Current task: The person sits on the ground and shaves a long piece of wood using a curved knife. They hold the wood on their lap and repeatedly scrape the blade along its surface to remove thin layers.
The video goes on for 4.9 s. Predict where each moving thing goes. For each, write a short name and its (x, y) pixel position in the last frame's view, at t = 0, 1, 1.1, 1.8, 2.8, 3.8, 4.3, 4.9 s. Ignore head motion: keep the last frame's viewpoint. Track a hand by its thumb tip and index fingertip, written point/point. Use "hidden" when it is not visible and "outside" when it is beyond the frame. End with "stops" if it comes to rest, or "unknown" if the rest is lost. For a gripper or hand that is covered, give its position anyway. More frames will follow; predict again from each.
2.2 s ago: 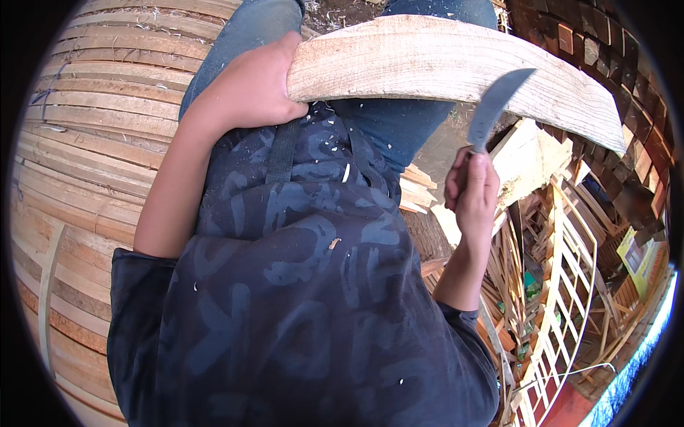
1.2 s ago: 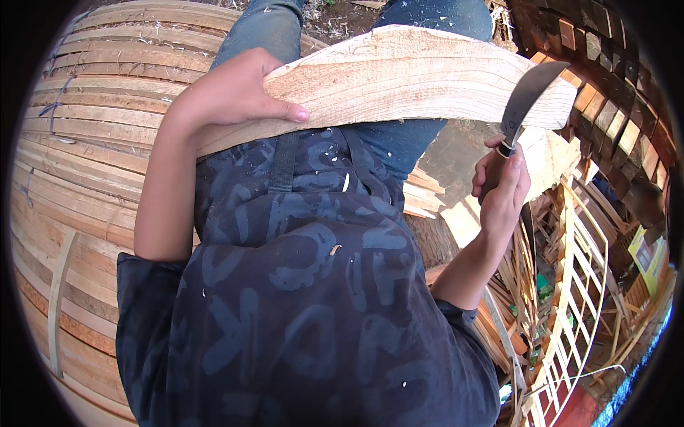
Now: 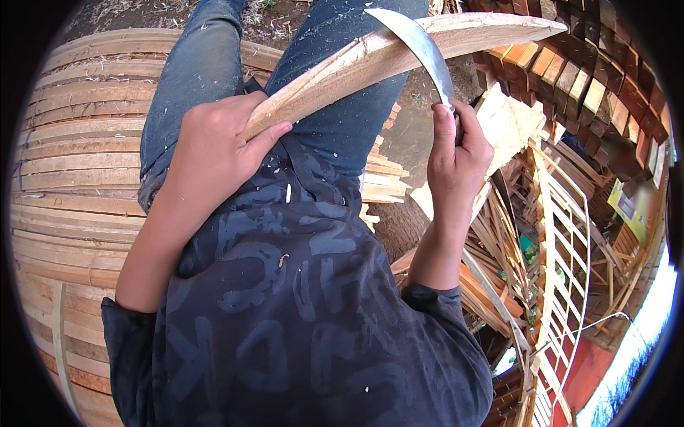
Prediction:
curved wooden plank: (369, 61) (360, 74) (363, 73) (364, 61) (362, 53) (373, 44) (366, 46) (359, 55)
curved knife with wooden handle: (440, 80) (461, 85) (462, 85) (491, 69) (519, 85) (505, 45) (450, 46) (462, 51)
left hand: (287, 127)/(269, 106) (238, 159)/(220, 151) (238, 159)/(220, 151) (232, 153)/(218, 138) (232, 149)/(221, 126) (228, 153)/(219, 128) (232, 148)/(223, 125) (235, 145)/(225, 122)
right hand: (433, 107)/(443, 106) (444, 105)/(456, 125) (446, 104)/(458, 125) (478, 84)/(475, 111) (502, 100)/(487, 124) (488, 56)/(487, 79) (438, 58)/(455, 85) (448, 67)/(461, 91)

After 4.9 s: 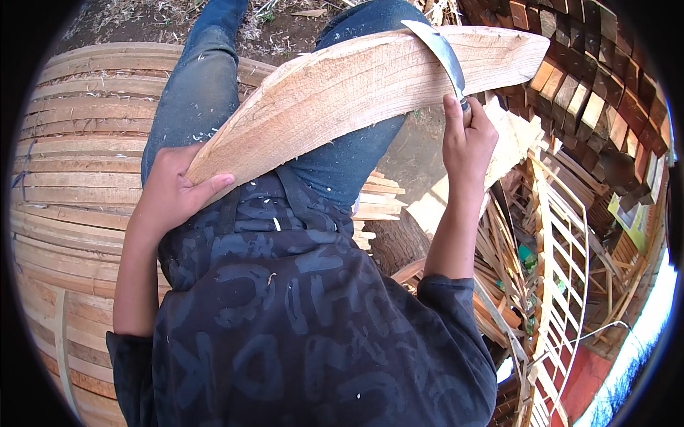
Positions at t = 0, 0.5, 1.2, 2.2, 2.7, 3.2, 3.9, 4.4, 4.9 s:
curved wooden plank: (351, 85) (355, 80) (359, 80) (360, 80) (355, 75) (339, 65) (349, 70) (347, 75) (344, 78)
curved knife with wooden handle: (455, 78) (450, 90) (454, 89) (499, 121) (480, 99) (512, 111) (432, 119) (429, 115) (470, 102)
left hand: (230, 178)/(220, 154) (228, 179)/(218, 152) (229, 181)/(217, 156) (200, 193)/(185, 173) (194, 177)/(177, 150) (203, 130)/(184, 100) (186, 150)/(170, 122) (190, 147)/(167, 129) (193, 147)/(167, 133)
right hand: (440, 96)/(453, 119) (438, 121)/(431, 121) (449, 125)/(436, 123) (491, 150)/(480, 125) (494, 134)/(476, 110) (501, 130)/(486, 108) (451, 154)/(443, 131) (440, 151)/(425, 131) (491, 138)/(471, 115)

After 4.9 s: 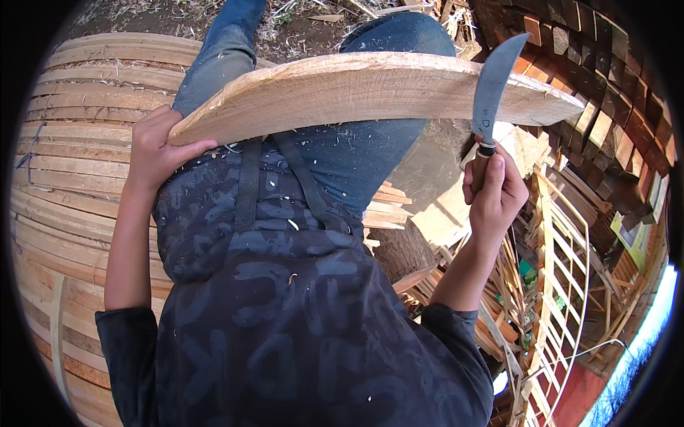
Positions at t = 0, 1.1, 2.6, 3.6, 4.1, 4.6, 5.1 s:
curved knife with wooden handle: (484, 120) (483, 142) (549, 147) (470, 141) (539, 163) (555, 167) (518, 144)
right hand: (502, 155)/(484, 132) (500, 174)/(480, 150) (504, 154)/(494, 125) (481, 173)/(476, 150) (482, 172)/(487, 147) (519, 174)/(518, 147) (502, 171)/(500, 142)

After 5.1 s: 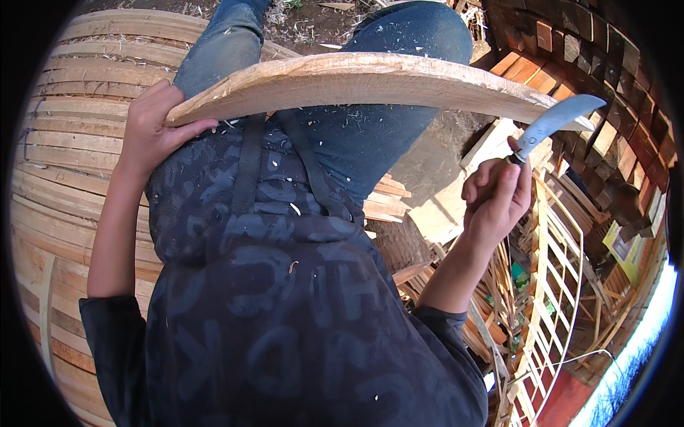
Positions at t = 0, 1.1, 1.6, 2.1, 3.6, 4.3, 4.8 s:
curved wooden plank: (369, 80) (367, 74) (364, 73) (368, 68) stops
curved knife with wooden handle: (530, 140) (470, 118) (533, 125) (534, 121) (514, 120) (428, 125) (363, 125)
right hand: (513, 166)/(512, 137) (490, 150)/(481, 123) (497, 144)/(489, 117) (507, 146)/(505, 118) (469, 149)/(453, 126) (447, 161)/(438, 131) (421, 153)/(419, 124)

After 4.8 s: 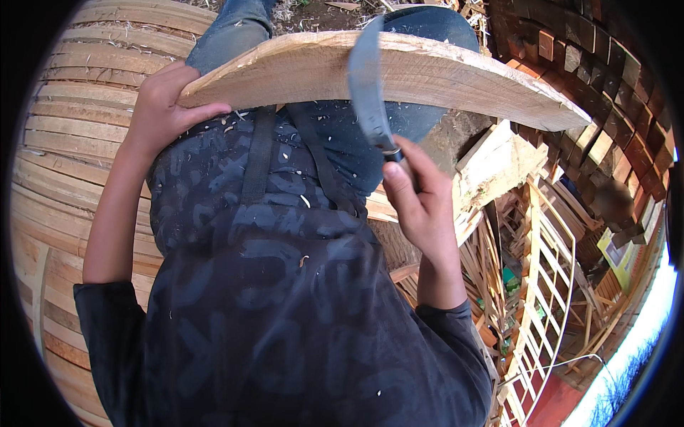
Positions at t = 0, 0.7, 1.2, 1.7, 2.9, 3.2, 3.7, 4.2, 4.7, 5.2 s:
curved wooden plank: (376, 68) (376, 74) (369, 67) (372, 59) (368, 59) (363, 60) (371, 58) (369, 58) (371, 55) (368, 67)
curved knife with wooden handle: (375, 125) (515, 123) (453, 109) (475, 107) (520, 111) (391, 95) (328, 122) (412, 89) (530, 110) (456, 104)
left hand: (223, 111)/(195, 90) (222, 112)/(196, 90) (222, 109)/(201, 84) (223, 107)/(205, 77) (226, 103)/(210, 75) (226, 103)/(208, 76) (225, 103)/(206, 76) (228, 101)/(208, 74) (231, 99)/(210, 72) (229, 105)/(204, 80)
right hand: (430, 154)/(428, 127) (480, 143)/(470, 119) (460, 140)/(452, 115) (468, 134)/(455, 113) (496, 131)/(483, 104) (411, 130)/(406, 105) (394, 128)/(393, 101) (436, 122)/(437, 96) (473, 122)/(470, 96) (443, 138)/(433, 116)

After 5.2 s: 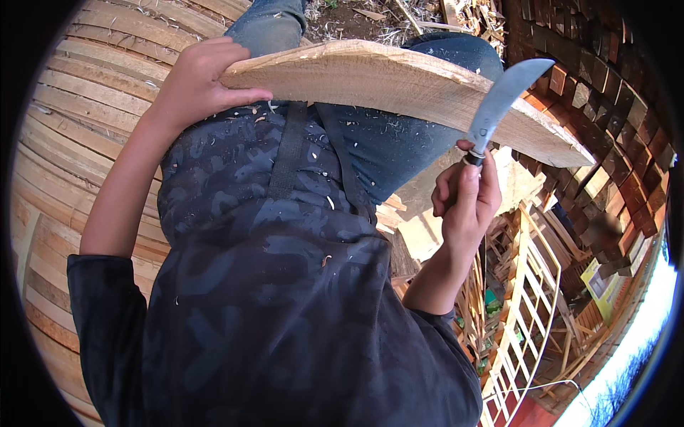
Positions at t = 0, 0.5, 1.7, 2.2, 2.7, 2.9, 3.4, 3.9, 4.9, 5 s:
curved wooden plank: (404, 81) (403, 75) (403, 78) (403, 73) (403, 71) (401, 74) (401, 74) (406, 67) stops
curved knife with wooden handle: (481, 130) (464, 119) (427, 117) (445, 105) (520, 136) (497, 117) (458, 118) (495, 115) (381, 98) (339, 109)
left hand: (261, 93)/(240, 62) (262, 90)/(237, 63) (263, 94)/(240, 63) (265, 91)/(246, 56) (262, 93)/(246, 54) stops
right hand: (465, 160)/(458, 138) (468, 161)/(467, 150) (431, 147)/(442, 145) (419, 138)/(429, 138) (436, 132)/(448, 135) (414, 135)/(423, 139) (430, 147)/(446, 149) (445, 135)/(459, 137) (398, 131)/(410, 134) (372, 146)/(384, 146)

